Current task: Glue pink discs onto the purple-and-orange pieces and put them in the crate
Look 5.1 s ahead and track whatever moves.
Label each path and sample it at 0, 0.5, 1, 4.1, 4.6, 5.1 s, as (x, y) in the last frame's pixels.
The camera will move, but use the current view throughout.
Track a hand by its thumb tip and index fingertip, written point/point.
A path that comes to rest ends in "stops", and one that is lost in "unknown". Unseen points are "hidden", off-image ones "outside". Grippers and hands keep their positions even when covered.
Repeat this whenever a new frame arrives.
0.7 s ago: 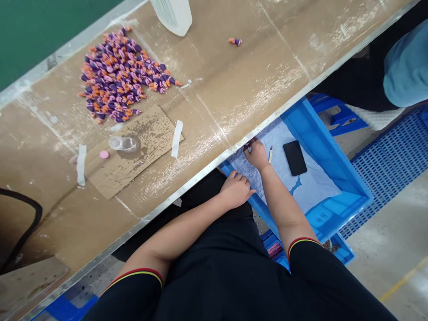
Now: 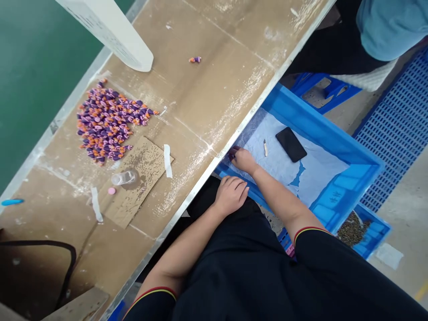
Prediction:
purple-and-orange piece: hidden hidden hidden hidden (90, 162) (108, 186)
right hand: (230, 156)/(226, 154) (227, 156)/(224, 156) (226, 156)/(223, 158) (101, 162)/(106, 164) (88, 163)/(89, 163) (101, 185)/(114, 185)

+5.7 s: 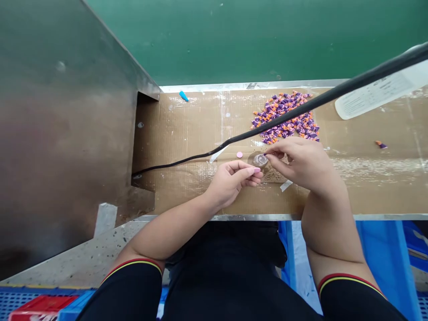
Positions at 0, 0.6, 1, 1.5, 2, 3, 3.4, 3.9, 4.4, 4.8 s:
purple-and-orange piece: (266, 154) (250, 154) (245, 158) (275, 139) (276, 139) (246, 159) (244, 162) (243, 161) (261, 159) (260, 158)
pink disc: (257, 170) (242, 157) (243, 172) (238, 188) (238, 179) (236, 156) (236, 158) (236, 159) (232, 155) (232, 154)
left hand: (263, 171)/(257, 175) (242, 160)/(244, 159) (238, 158)/(243, 157) (240, 181)/(241, 186) (236, 183)/(236, 192) (239, 155)/(239, 154) (238, 158)/(236, 157) (234, 156)/(234, 159) (233, 154)/(233, 154) (232, 154)/(234, 155)
right hand: (269, 153)/(266, 155) (254, 156)/(249, 152) (250, 160)/(245, 156) (279, 143)/(274, 136) (279, 143)/(275, 135) (251, 166)/(244, 158) (248, 166)/(240, 163) (246, 162)/(241, 161) (264, 159)/(258, 160) (262, 157)/(256, 159)

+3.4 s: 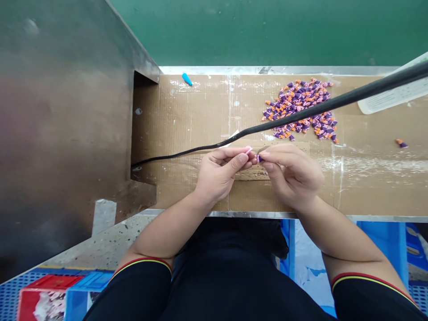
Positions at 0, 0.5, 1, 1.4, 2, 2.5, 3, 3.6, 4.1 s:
purple-and-orange piece: (259, 159) (257, 157) (273, 154) (274, 154) (254, 156) (252, 157) (257, 156) (286, 152) (308, 192)
pink disc: (250, 154) (249, 155) (245, 150) (245, 149) (248, 153) (250, 157) (256, 156) (282, 151) (304, 192)
left hand: (254, 155)/(249, 152) (250, 152)/(247, 154) (248, 150)/(246, 148) (247, 149)/(246, 150) (250, 152)/(247, 153) (252, 157)/(251, 156) (259, 165)/(258, 156) (255, 167)/(257, 146) (256, 162)/(258, 157)
right hand: (263, 163)/(256, 160) (260, 158)/(257, 158) (277, 155)/(270, 156) (276, 153)/(269, 155) (256, 159)/(251, 159) (255, 160)/(251, 162) (257, 161)/(256, 162) (288, 157)/(284, 153) (320, 195)/(308, 185)

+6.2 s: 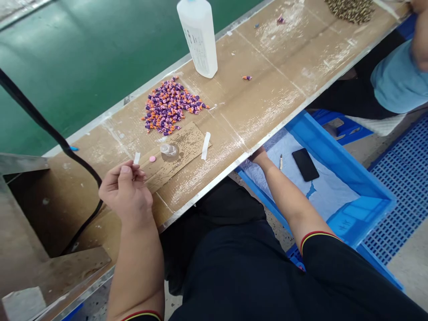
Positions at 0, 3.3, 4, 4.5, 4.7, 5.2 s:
purple-and-orange piece: hidden (160, 150) (146, 142) (133, 151) (132, 153) (126, 160)
pink disc: hidden hidden (132, 157) (125, 161) (123, 162) (119, 162)
right hand: (247, 154)/(243, 151) (159, 147)/(163, 154) (145, 135)/(145, 140) (132, 151)/(133, 151) (132, 153)/(131, 155) (128, 161)/(127, 165)

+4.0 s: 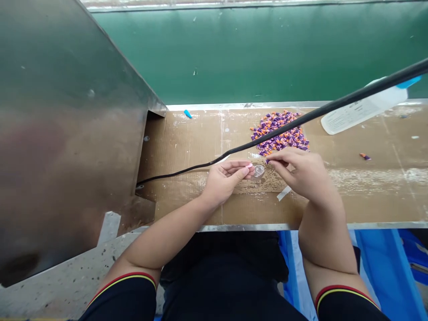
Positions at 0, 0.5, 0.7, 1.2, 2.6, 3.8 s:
purple-and-orange piece: (267, 160) (255, 162) (251, 162) (244, 165) (244, 164) (318, 222)
pink disc: (250, 166) (241, 164) (241, 164) (240, 164) (242, 163) (314, 220)
left hand: (255, 167)/(251, 164) (246, 162)/(243, 163) (244, 162)/(243, 164) (242, 164)/(239, 163) (242, 171)/(245, 164) unknown
right hand: (274, 157)/(267, 159) (255, 162)/(253, 161) (253, 163)/(249, 162) (245, 166)/(241, 168) (244, 166)/(243, 169) (318, 226)/(316, 223)

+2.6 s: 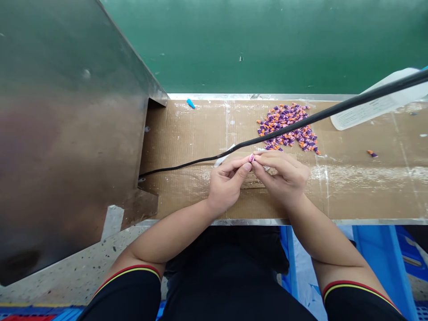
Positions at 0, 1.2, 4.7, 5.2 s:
purple-and-orange piece: (253, 159) (323, 218) hidden hidden
pink disc: (251, 158) (319, 216) hidden hidden
right hand: (253, 161)/(252, 164) (323, 222)/(321, 219) (276, 162)/(275, 162) (276, 164)/(271, 167)

